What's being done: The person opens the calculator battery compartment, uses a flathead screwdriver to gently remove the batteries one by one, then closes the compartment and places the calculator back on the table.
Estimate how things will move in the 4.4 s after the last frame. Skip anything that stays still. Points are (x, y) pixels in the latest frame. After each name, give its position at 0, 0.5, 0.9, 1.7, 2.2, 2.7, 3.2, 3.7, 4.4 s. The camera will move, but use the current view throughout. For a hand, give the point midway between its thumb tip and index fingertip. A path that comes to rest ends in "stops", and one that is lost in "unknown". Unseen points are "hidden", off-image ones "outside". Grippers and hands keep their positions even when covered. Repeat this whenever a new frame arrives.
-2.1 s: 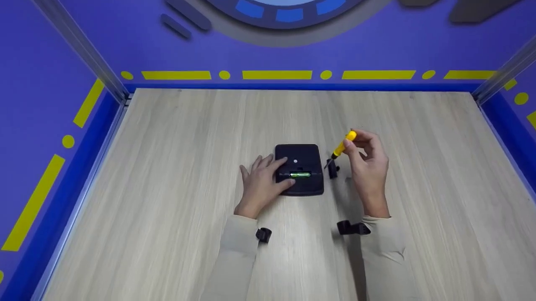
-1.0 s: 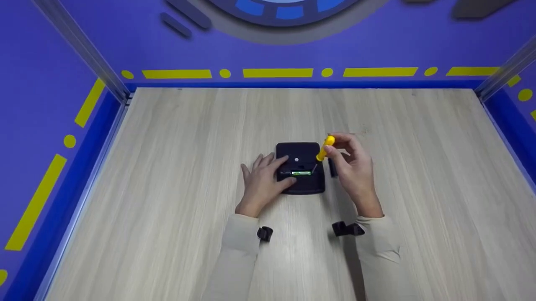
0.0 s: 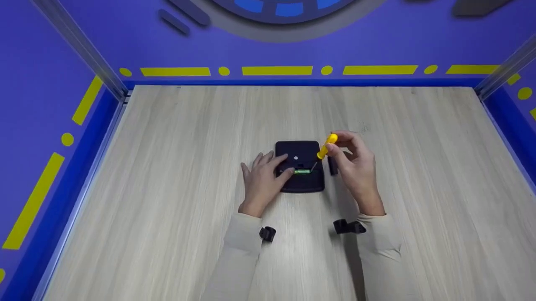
yellow-handled screwdriver: (323, 151) (331, 151) (338, 153) (332, 150) (323, 152) (313, 156) (311, 155) (323, 151) (335, 149)
right hand: (333, 144) (344, 143) (355, 145) (343, 141) (331, 144) (316, 150) (312, 148) (330, 143) (350, 139)

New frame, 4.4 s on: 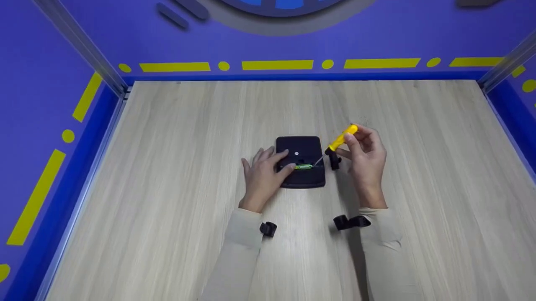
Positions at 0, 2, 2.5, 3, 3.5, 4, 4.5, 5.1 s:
yellow-handled screwdriver: (336, 144) (340, 147) (354, 140) (367, 138) (367, 139) (367, 137) (366, 142) (362, 153)
right hand: (351, 134) (359, 138) (376, 134) (386, 135) (384, 139) (381, 143) (378, 150) (370, 164)

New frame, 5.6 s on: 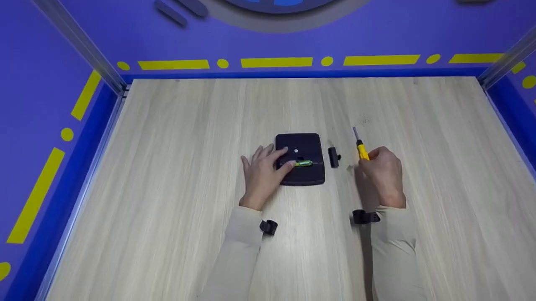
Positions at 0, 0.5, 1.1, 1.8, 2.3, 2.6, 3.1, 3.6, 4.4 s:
right hand: (369, 164) (368, 165) (366, 155) (349, 150) (331, 151) (318, 156) (305, 165) (301, 168) (298, 167)

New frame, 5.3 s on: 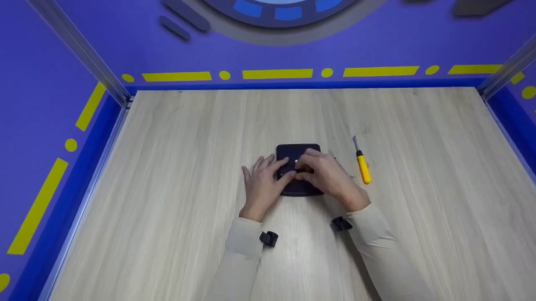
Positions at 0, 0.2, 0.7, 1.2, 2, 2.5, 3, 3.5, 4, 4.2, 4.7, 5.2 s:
green battery: (303, 174) (303, 175) (303, 175) (303, 176) (304, 177) (310, 174) (318, 163) (327, 155) (332, 151) stops
right hand: (300, 177) (301, 178) (304, 179) (305, 179) (305, 181) (310, 178) (317, 168) (329, 159) (332, 156) stops

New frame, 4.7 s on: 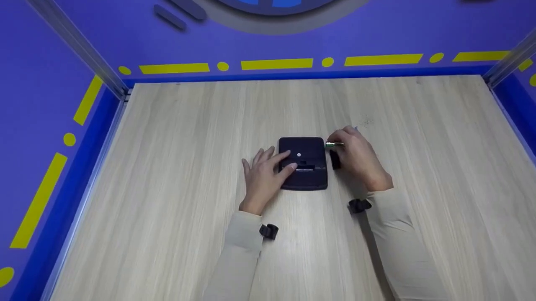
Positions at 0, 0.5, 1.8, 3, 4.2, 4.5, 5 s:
black battery cover: (335, 160) (335, 160) (335, 160) (334, 165) (341, 171) stops
right hand: (334, 148) (336, 148) (338, 150) (336, 162) (343, 163) (341, 166) (342, 170)

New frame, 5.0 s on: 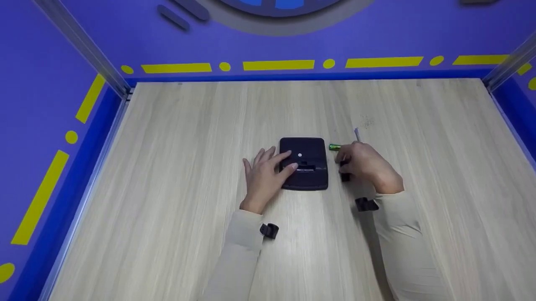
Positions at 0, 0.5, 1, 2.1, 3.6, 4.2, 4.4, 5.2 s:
black battery cover: (345, 171) (344, 173) (346, 162) (331, 147) (312, 159) (306, 165) (304, 167) (302, 170)
right hand: (342, 170) (342, 168) (342, 159) (329, 152) (313, 163) (309, 170) (307, 173) (307, 176)

